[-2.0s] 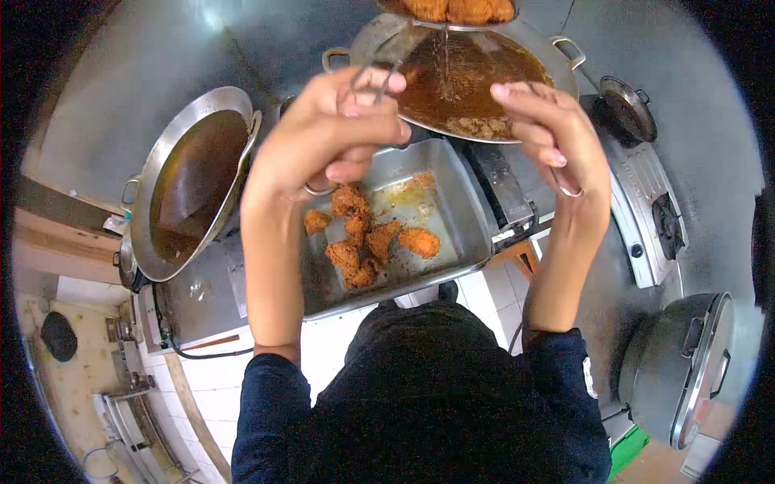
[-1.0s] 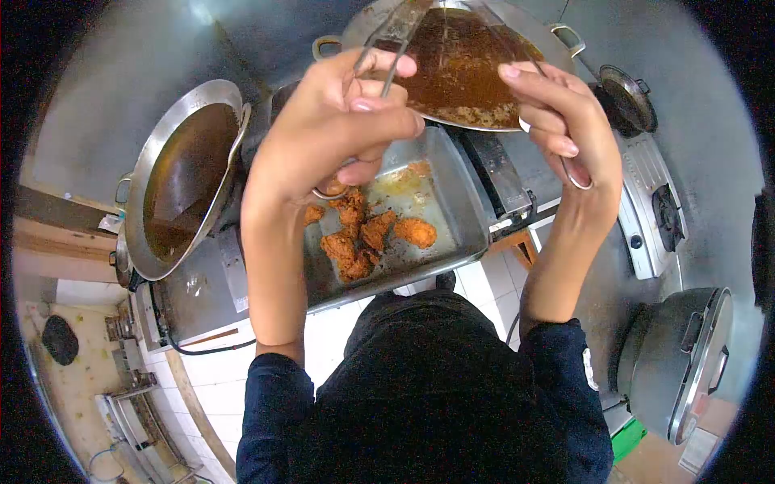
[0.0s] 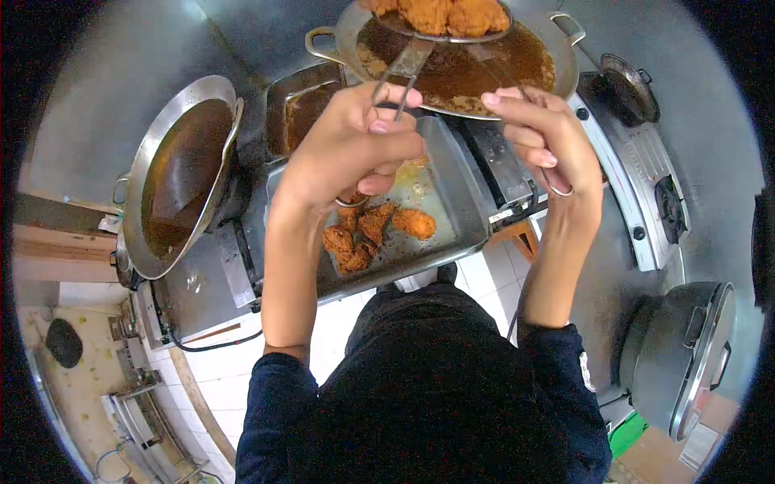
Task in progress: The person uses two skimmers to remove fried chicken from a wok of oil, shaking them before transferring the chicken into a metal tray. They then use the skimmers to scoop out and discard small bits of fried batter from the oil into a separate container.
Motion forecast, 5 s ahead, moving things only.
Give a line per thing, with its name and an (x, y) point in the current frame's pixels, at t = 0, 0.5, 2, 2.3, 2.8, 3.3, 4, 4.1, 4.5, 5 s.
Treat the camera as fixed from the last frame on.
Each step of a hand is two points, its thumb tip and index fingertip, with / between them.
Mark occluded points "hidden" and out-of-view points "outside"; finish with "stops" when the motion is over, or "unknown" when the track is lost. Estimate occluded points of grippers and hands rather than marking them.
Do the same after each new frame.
large mesh skimmer: (434, 35) (404, 0) (409, 2) (334, 46) (324, 168) (356, 217) (397, 180) (400, 180) (409, 180) (337, 197)
small mesh skimmer: (482, 53) (504, 6) (486, 38) outside (557, 8) (556, 11) (536, 15) (533, 9) (509, 9) (492, 0)
large heap of fried chicken: (441, 15) hidden outside (361, 27) (346, 129) (377, 190) (401, 181) (402, 181) (413, 180) (410, 186)
left hand: (426, 151)/(419, 112) (412, 104)/(412, 56) (319, 222)/(323, 140) (194, 347)/(199, 265) (219, 422)/(220, 369) (249, 411)/(255, 365) (335, 190)/(323, 194) (338, 179)/(327, 184) (300, 212)/(309, 250) (185, 374)/(210, 367)
right hand: (491, 97)/(518, 114) (510, 53)/(549, 76) (517, 140)/(532, 129) (570, 139)/(580, 132) (628, 147)/(630, 150) (627, 156)/(628, 157) (615, 147)/(620, 153) (613, 133)/(618, 140) (607, 110)/(613, 118) (597, 79)/(602, 93)

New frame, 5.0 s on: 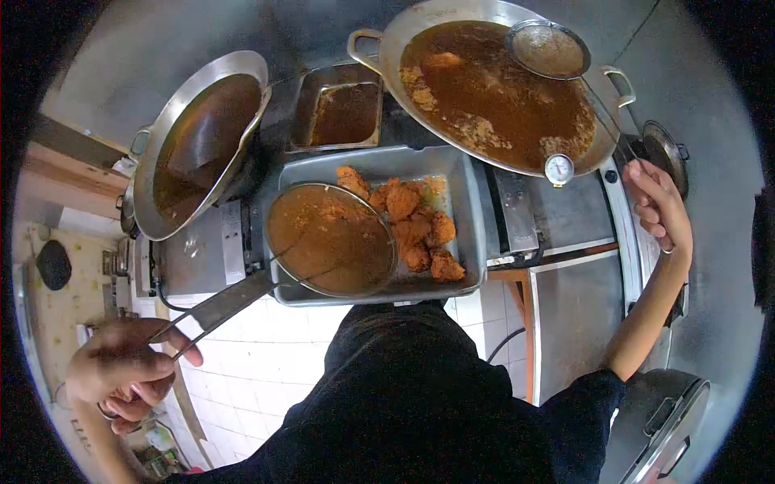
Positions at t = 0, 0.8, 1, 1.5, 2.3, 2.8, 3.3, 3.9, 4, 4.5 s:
large mesh skimmer: (329, 240) outside (416, 5) (443, 40) (511, 64) (522, 62) (524, 43) (499, 35) (498, 33) (503, 14)
small mesh skimmer: (549, 51) (592, 63) (600, 71) (596, 98) (562, 89) (548, 55) (563, 45) (581, 70) (577, 73) (579, 57)
small bunch of fried chicken pieces: (443, 60) (443, 60) (443, 60) (443, 60) (519, 73) (520, 55) (516, 42) (489, 29) (488, 29) (492, 8)
left hand: (165, 378)/(187, 368) outside/(295, 7) outside/(369, 3) (381, 27)/(377, 33) (483, 80)/(462, 72) (496, 87)/(476, 83) (496, 83)/(485, 78) (462, 103)/(460, 87) (454, 112)/(452, 90) (444, 123)/(442, 93)
right hand: (634, 166)/(634, 180) (657, 156)/(645, 166) (657, 157)/(647, 158) (643, 155)/(638, 156) (597, 125)/(591, 128) (594, 98)/(596, 111) (612, 94)/(609, 92) (626, 136)/(621, 138) (617, 133)/(613, 137) (619, 138)/(614, 150)

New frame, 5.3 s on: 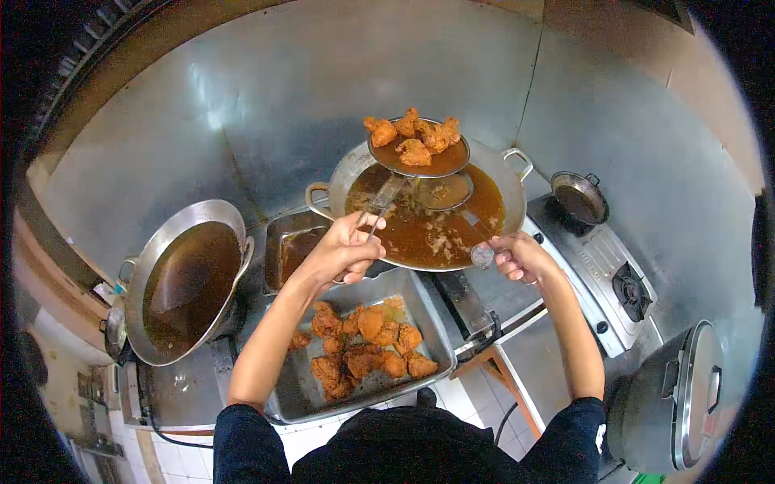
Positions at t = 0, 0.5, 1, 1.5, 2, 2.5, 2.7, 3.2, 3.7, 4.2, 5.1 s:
large mesh skimmer: (418, 155) (426, 166) (419, 167) (413, 164) (421, 164) (421, 166) (418, 170) (409, 165) (405, 162) (401, 167) (409, 155)
small mesh skimmer: (443, 190) (458, 189) (458, 193) (441, 193) (427, 200) (423, 205) (418, 208) (412, 204) (421, 201) (440, 133) (419, 134)
small bunch of fried chicken pieces: (412, 137) (422, 150) (416, 150) (412, 146) (424, 145) (423, 149) (420, 153) (410, 148) (405, 145) (399, 150) (408, 141)
left hand: (382, 250)/(382, 226) (387, 264)/(387, 237) (388, 272)/(386, 247) (390, 277)/(385, 252) (402, 280)/(396, 254) (404, 283)/(398, 259) (404, 285)/(398, 264) (402, 286)/(395, 263) (401, 282)/(394, 259) (400, 280)/(393, 257) (395, 277)/(390, 252)
right hand: (496, 239)/(485, 247) (503, 242)/(492, 251) (511, 248)/(500, 257) (488, 246)/(475, 250) (431, 236)/(428, 242) (420, 242)/(430, 247) (417, 244)/(426, 250) (409, 242)/(423, 249) (423, 245)/(424, 251) (460, 245)/(466, 234) (423, 246)/(446, 220)

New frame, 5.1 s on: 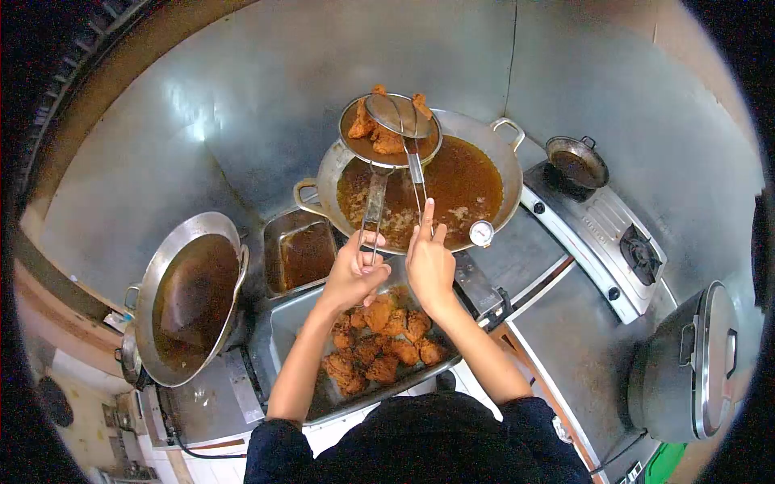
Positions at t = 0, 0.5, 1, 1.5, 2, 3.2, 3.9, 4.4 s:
large mesh skimmer: (387, 139) (384, 139) (382, 141) (387, 159) (393, 176) (359, 158) (353, 152) (361, 219)
small mesh skimmer: (397, 116) (392, 117) (391, 114) (441, 154) (416, 208) (399, 185) (395, 178) (402, 233)
small bunch of fried chicken pieces: (384, 125) (377, 125) (375, 130) (388, 145) (397, 160) (381, 118) (375, 106) (383, 177)
left hand: (390, 269)/(381, 243) (378, 263)/(370, 236) (368, 261)/(362, 233) (370, 274)/(367, 246) (384, 300)/(378, 270) (390, 294)/(377, 270) (388, 284)/(377, 258) (374, 316)/(366, 295)
right hand: (417, 232)/(437, 202) (401, 232)/(424, 202) (415, 223)/(431, 196) (466, 229)/(457, 233) (434, 251)/(431, 255) (433, 231)/(431, 241) (427, 222)/(442, 236) (429, 266)/(443, 276)

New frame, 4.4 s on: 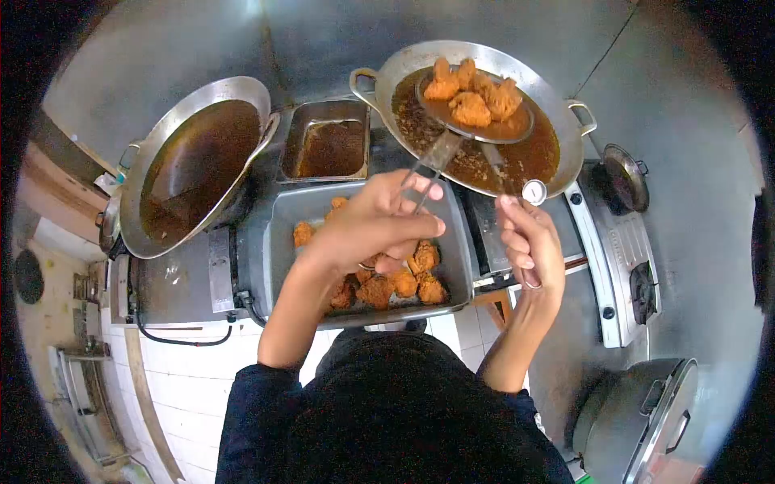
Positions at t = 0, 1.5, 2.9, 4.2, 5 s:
large mesh skimmer: (472, 113) (345, 247) (293, 218) (451, 81) (479, 140)
small mesh skimmer: (490, 151) (559, 102) (520, 86) (593, 124) (591, 113)
small bunch of fried chicken pieces: (471, 92) (344, 232) (354, 230) stops
left hand: (446, 228)/(437, 201) (218, 417)/(221, 371) (163, 424)/(153, 398) (431, 18)/(419, 16) (443, 117)/(439, 121)
right hand: (507, 199)/(515, 216) (587, 201)/(584, 210) (572, 176)/(564, 181) (625, 198)/(610, 212) (629, 190)/(615, 204)

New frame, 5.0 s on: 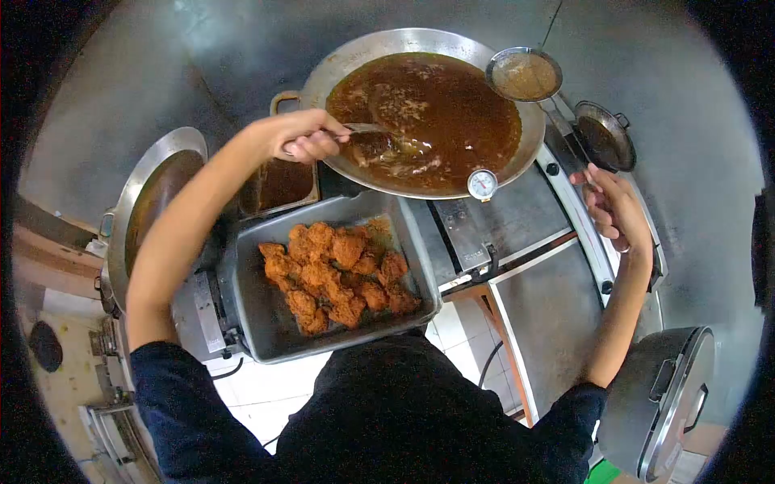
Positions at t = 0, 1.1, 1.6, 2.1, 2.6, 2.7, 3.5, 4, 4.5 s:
large mesh skimmer: (394, 145) (429, 69) (384, 64) (343, 59) (359, 69) (368, 69) (420, 62) (439, 56) (423, 54)
small mesh skimmer: (524, 75) (520, 55) (479, 38) (447, 18) (452, 23) (459, 27) (501, 19) (491, 16) (449, 13)
left hand: (346, 132)/(341, 139) (389, 131)/(379, 128) (352, 136)/(343, 133) (320, 150)/(308, 149) (332, 164)/(322, 160) (339, 165)/(328, 161) (368, 165)/(359, 159) (381, 175)/(371, 168) (368, 183)/(363, 172)
right hand: (593, 163)/(578, 183) (572, 123)/(570, 134) (546, 106)/(544, 121) (529, 94)/(526, 102) (540, 107)/(537, 114) (545, 113)/(542, 121) (589, 128)/(582, 132) (591, 127)/(589, 129) (566, 118)/(565, 119)

